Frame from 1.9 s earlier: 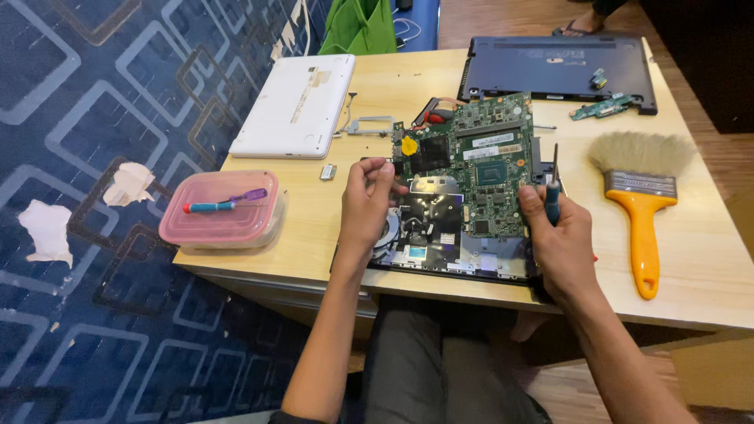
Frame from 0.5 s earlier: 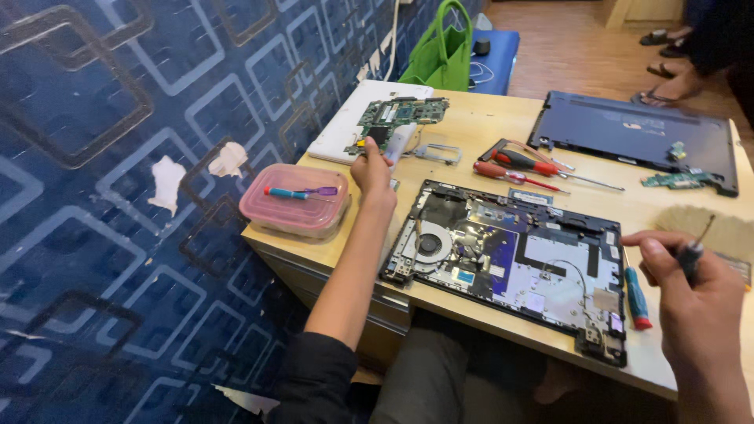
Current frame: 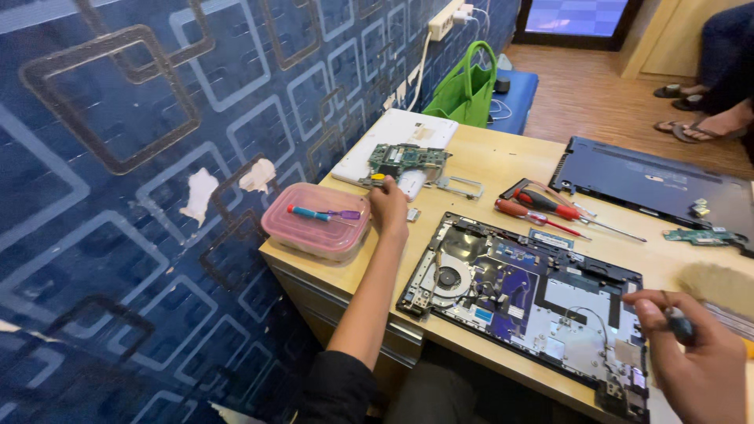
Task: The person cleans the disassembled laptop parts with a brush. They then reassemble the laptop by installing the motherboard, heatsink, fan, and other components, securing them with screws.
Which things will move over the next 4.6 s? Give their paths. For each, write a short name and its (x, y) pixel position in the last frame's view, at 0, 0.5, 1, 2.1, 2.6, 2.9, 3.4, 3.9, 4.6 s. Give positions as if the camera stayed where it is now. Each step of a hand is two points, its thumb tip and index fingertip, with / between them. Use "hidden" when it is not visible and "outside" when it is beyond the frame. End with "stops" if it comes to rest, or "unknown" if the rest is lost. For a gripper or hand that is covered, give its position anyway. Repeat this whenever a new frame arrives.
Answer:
small blue-handled screwdriver: (676, 320) (654, 315) (641, 287) (586, 298) hidden hidden hidden hidden hidden
left hand: (386, 178)/(399, 194) (400, 199)/(401, 196) (402, 197)/(386, 191) (464, 216)/(469, 220) (456, 270)/(470, 267) (454, 270)/(469, 267) (454, 271)/(466, 269) stops
right hand: (644, 302)/(630, 306) (628, 305)/(621, 299) (646, 293)/(634, 285) (596, 306)/(594, 302) (505, 261)/(510, 257) (497, 256)/(508, 259) (487, 252)/(509, 253) (494, 241)/(497, 243) (483, 250)/(490, 250)

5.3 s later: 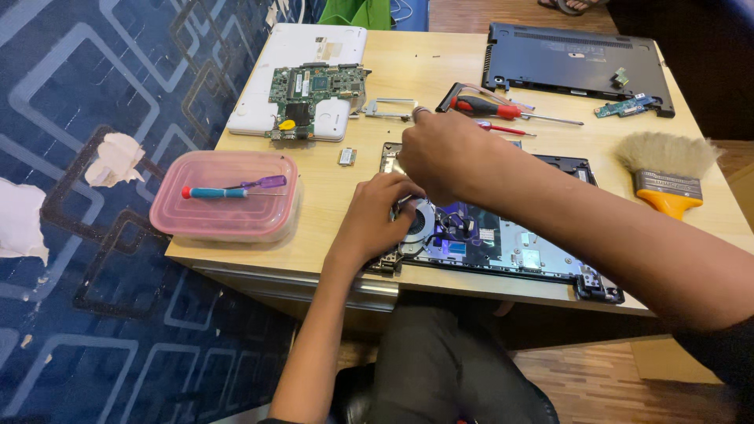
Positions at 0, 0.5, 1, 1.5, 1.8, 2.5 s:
right hand: (426, 170)/(430, 170) (442, 157)/(441, 156) (437, 163)/(428, 170) (429, 180)/(425, 179) (438, 163)/(446, 164) (427, 182)/(426, 176)

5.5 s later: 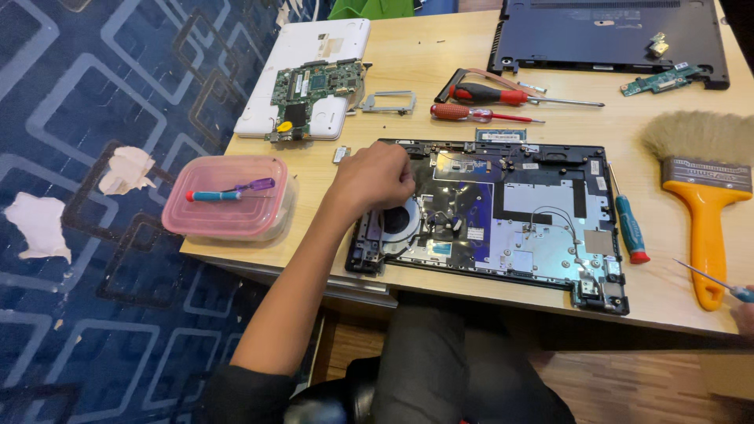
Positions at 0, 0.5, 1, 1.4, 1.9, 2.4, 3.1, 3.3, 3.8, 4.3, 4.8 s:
small blue-handled screwdriver: hidden hidden (727, 295) (731, 303) (736, 303) (741, 300) outside (746, 292) (747, 298) (743, 303) (743, 303)
silver laptop cooling fan: (397, 220) (397, 220) (397, 220) (397, 220) (397, 220) (397, 220) (405, 226) (398, 225) (398, 198) (409, 107) (396, 122)
left hand: (403, 181)/(401, 190) (347, 141)/(347, 131) (397, 116)/(389, 111) (401, 114)/(394, 113) (389, 110)/(387, 107) (372, 105)/(372, 102) (414, 208)/(416, 190) (407, 238)/(409, 200) (405, 219)/(415, 171) (397, 88)/(427, 78) (378, 87)/(412, 90)

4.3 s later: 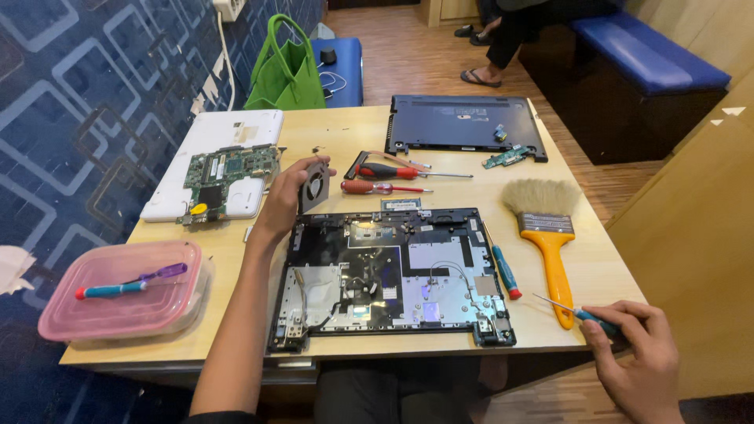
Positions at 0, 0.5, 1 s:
silver laptop cooling fan: (315, 186) (305, 199) (306, 202)
left hand: (303, 171)/(329, 162) (287, 171)/(318, 171) (283, 174)/(316, 176)

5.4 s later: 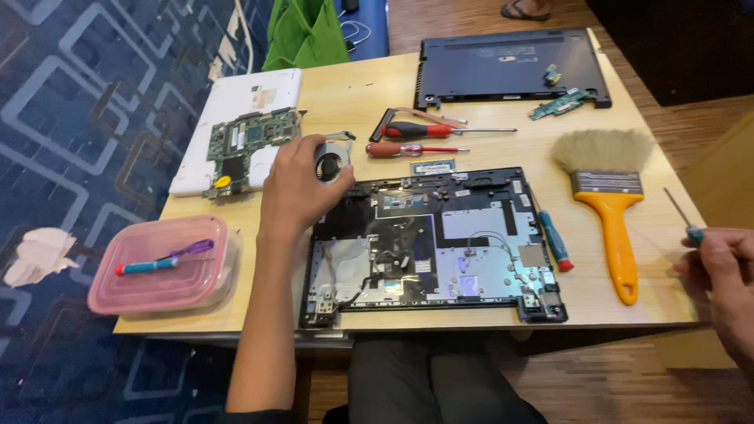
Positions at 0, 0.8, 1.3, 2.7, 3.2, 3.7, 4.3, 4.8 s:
small blue-handled screwdriver: (692, 230) (700, 232) (694, 231) (699, 224) (684, 229) (680, 234) (683, 236) (676, 235)
silver laptop cooling fan: (331, 164) (520, 140) (502, 138) stops
left hand: (351, 169)/(329, 143) (513, 141)/(514, 127) (439, 141)/(430, 136) (358, 194)/(359, 189) (365, 194)/(369, 186) (375, 197)/(379, 194) (325, 159)/(329, 157) (317, 155)/(315, 152)
right hand: (716, 235)/(694, 244) (724, 242)/(705, 253) (715, 241)/(699, 250) (717, 235)/(694, 241) (691, 246)/(697, 239) (685, 246)/(693, 240) (689, 250)/(694, 247) (682, 250)/(691, 243)

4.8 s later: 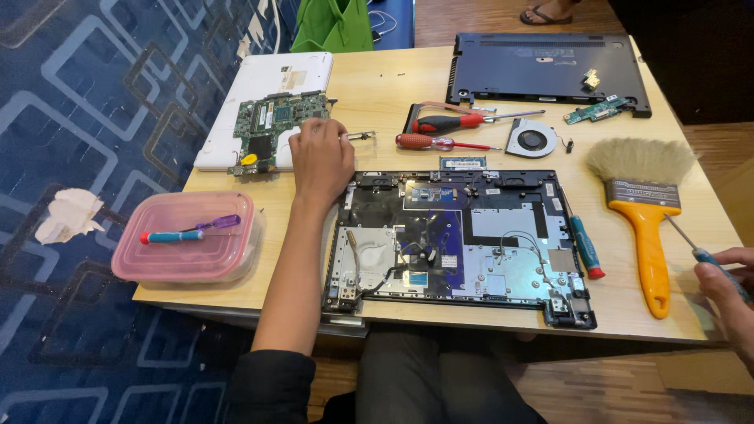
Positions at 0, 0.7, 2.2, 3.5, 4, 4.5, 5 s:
small blue-handled screwdriver: (697, 252) (700, 258) (687, 258) (604, 237) (589, 212) stops
silver metal frame bracket: (357, 137) (355, 104) (352, 115) (383, 117) (427, 149) (432, 138) (461, 141)
left hand: (344, 140)/(342, 137) (344, 94)/(352, 118) (356, 120)/(353, 109) (372, 121)/(374, 109) (420, 148)/(427, 131) (424, 140)/(429, 124) (431, 187)/(425, 181)
right hand: (703, 267)/(712, 262) (702, 273)/(714, 262) (693, 275)/(705, 265) (610, 246)/(629, 259) (552, 193)/(563, 187) (450, 137)/(444, 131) (492, 111)/(480, 111)

